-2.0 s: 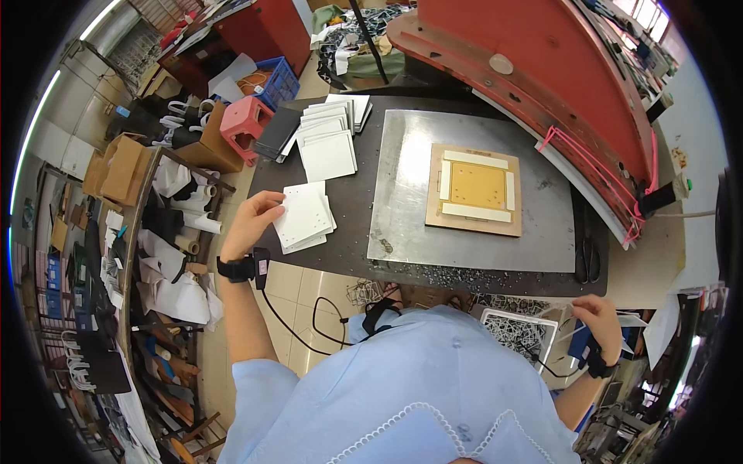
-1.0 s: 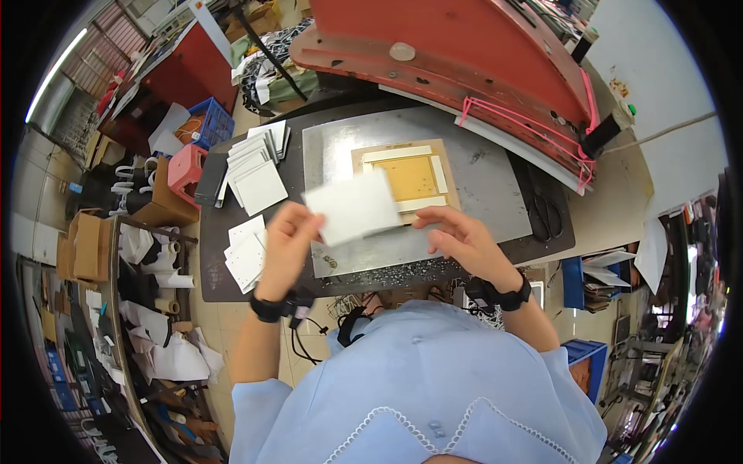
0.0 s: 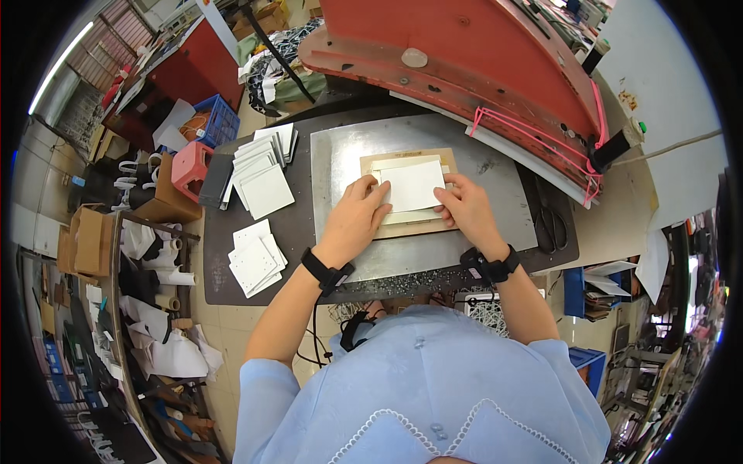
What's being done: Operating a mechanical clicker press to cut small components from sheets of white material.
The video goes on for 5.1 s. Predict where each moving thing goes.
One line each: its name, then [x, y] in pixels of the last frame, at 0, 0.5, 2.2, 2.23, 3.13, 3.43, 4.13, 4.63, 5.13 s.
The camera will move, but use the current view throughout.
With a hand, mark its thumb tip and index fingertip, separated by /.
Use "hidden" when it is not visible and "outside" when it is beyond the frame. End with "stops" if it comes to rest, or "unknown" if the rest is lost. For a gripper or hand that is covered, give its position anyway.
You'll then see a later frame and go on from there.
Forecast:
red swing-arm press head: [482, 70] [482, 70] [475, 144] [469, 146] [414, 145] [412, 145] [487, 117] [481, 69] [481, 69]
left hand: [387, 209]/[386, 189] [385, 208]/[386, 179] [487, 320]/[469, 209] [479, 322]/[457, 216] [265, 288]/[300, 273] [238, 294]/[298, 276] [429, 254]/[434, 230] [395, 205]/[388, 168] [382, 195]/[376, 178]
right hand: [436, 190]/[438, 182] [438, 203]/[437, 188] [651, 160]/[649, 143] [646, 156]/[642, 138] [603, 188]/[581, 185] [617, 174]/[584, 161] [643, 194]/[617, 167] [617, 160]/[618, 145] [445, 205]/[441, 191]

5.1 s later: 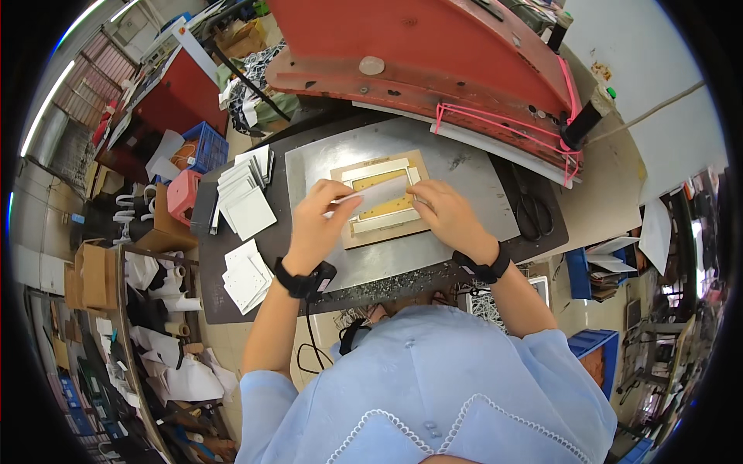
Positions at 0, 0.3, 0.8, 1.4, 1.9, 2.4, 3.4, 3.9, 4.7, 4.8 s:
red swing-arm press head: [447, 64] [447, 64] [447, 64] [447, 64] [447, 64] [447, 64] [447, 64] [446, 58] [426, 144] [412, 148]
white rectangular sheet: [377, 193] [260, 253] [243, 286] stops
white rectangular sheet: [252, 215] [252, 215] [258, 211] [251, 209] [400, 244] [385, 191] [379, 196] [379, 196] hidden hidden
thin white offcut strip: hidden [407, 184] [427, 172] hidden hidden hidden hidden hidden hidden hidden
left hand: [352, 205]/[345, 189] [244, 254]/[240, 242] [260, 231]/[239, 202] [245, 212]/[238, 212] [364, 231]/[360, 220] [356, 213]/[353, 195] [318, 211]/[304, 183] [357, 269]/[358, 256] [445, 329]/[411, 223] [292, 333]/[343, 259]
right hand: [417, 206]/[413, 192] [403, 218]/[401, 210] [439, 224]/[442, 216] [527, 275]/[526, 260] [429, 235]/[426, 235] [409, 180]/[412, 185] [513, 144]/[537, 120] [570, 110]/[581, 102] [624, 123]/[615, 100] [611, 123]/[592, 95]

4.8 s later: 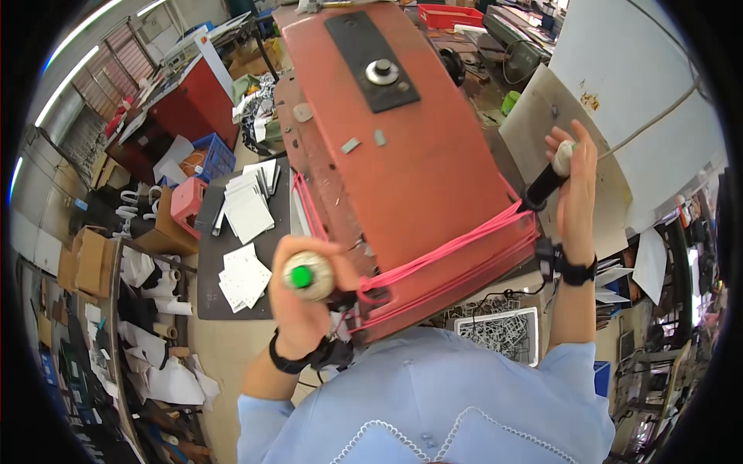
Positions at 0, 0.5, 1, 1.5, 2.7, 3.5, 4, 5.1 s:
red swing-arm press head: [401, 168] [362, 163] [362, 166] [417, 156] [436, 95] stops
white rectangular sheet: hidden hidden hidden hidden [374, 208] [344, 264] [369, 284] [240, 273]
thin white offcut strip: hidden hidden hidden hidden hidden [376, 246] [359, 253] hidden
left hand: [279, 292]/[329, 246] [214, 271]/[253, 267] [208, 291]/[262, 270] [405, 324]/[398, 223] [358, 233]/[351, 210] [320, 262]/[313, 229] [343, 284]/[347, 273] [256, 235]/[246, 205]
right hand: [582, 142]/[568, 120] [554, 168]/[528, 169] [566, 172]/[524, 166] [602, 125]/[585, 118] [398, 215]/[406, 206] [379, 239]/[371, 243] [379, 249]/[375, 249] [502, 292]/[504, 274]

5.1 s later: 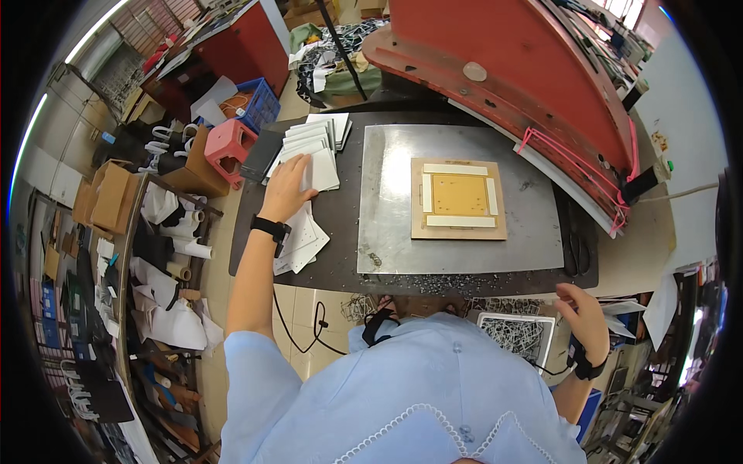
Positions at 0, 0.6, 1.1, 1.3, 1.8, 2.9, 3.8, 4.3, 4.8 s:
red swing-arm press head: [528, 79] [528, 79] [528, 79] [528, 79] [528, 79] [528, 79] [534, 88] [542, 127] [507, 162]
white rectangular sheet: [319, 172] [431, 227] [465, 194] [460, 193] [460, 193] [459, 194] [466, 198] stops
left hand: [312, 191]/[307, 156] [413, 247]/[425, 198] [422, 212]/[425, 198] [427, 210]/[430, 195] [431, 210]/[432, 189] [429, 211]/[434, 185] [423, 262]/[429, 252] [486, 294]/[500, 270] [418, 289]/[456, 241]
right hand: [558, 305]/[561, 287] [479, 256]/[473, 248] [489, 196]/[487, 202] [480, 192]/[479, 199] [480, 193]/[480, 200] [481, 201]/[477, 196] [634, 165]/[643, 161] [605, 253]/[622, 218] [663, 194]/[656, 170]

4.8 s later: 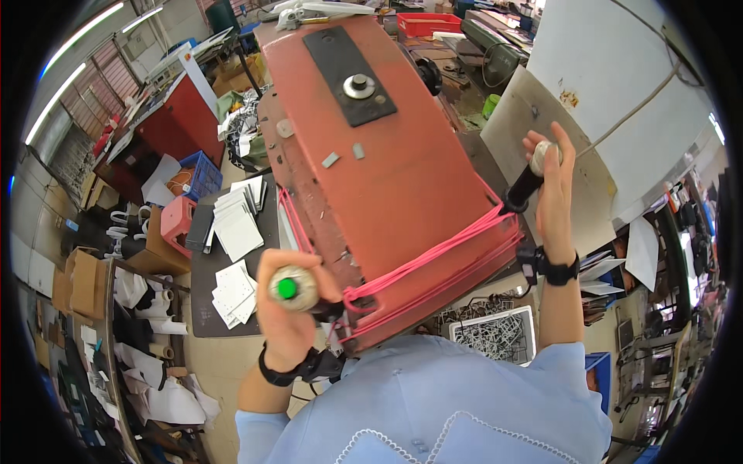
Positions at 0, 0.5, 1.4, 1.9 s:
red swing-arm press head: [385, 180] [354, 178] [384, 175] [422, 144]
left hand: [260, 296]/[309, 260] [219, 290]/[252, 274] [374, 337]/[339, 242] [340, 259]/[339, 244]
right hand: [555, 145]/[548, 126] [528, 173]/[512, 172] [552, 135]/[545, 122] [516, 199]/[505, 176]

